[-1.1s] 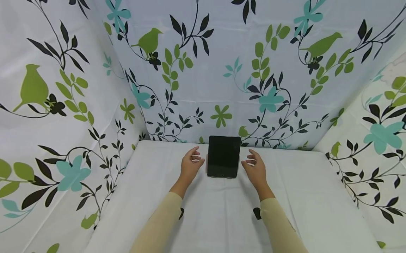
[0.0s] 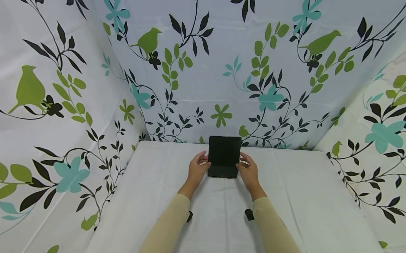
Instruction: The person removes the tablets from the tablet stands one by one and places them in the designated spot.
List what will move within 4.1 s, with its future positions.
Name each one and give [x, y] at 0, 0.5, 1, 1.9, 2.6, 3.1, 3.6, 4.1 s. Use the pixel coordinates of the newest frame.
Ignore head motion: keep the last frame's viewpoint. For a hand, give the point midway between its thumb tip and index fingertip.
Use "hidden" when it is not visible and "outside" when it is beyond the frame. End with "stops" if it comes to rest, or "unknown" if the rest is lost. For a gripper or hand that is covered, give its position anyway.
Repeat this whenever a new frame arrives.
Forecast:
black tablet: [224, 157] [224, 156] [225, 155] [229, 155] [248, 149] [257, 153] [262, 160] [264, 168]
left hand: [205, 156] [208, 156] [208, 156] [212, 153] [229, 148] [238, 152] [244, 158] [246, 167]
right hand: [235, 158] [235, 158] [235, 157] [242, 155] [259, 151] [268, 154] [273, 161] [275, 168]

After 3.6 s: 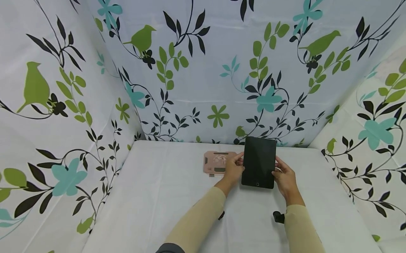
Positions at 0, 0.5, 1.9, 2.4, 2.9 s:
black tablet: [259, 162] [261, 170] [258, 176] stops
left hand: [240, 160] [242, 169] [242, 175] stops
right hand: [270, 163] [272, 170] [274, 176] stops

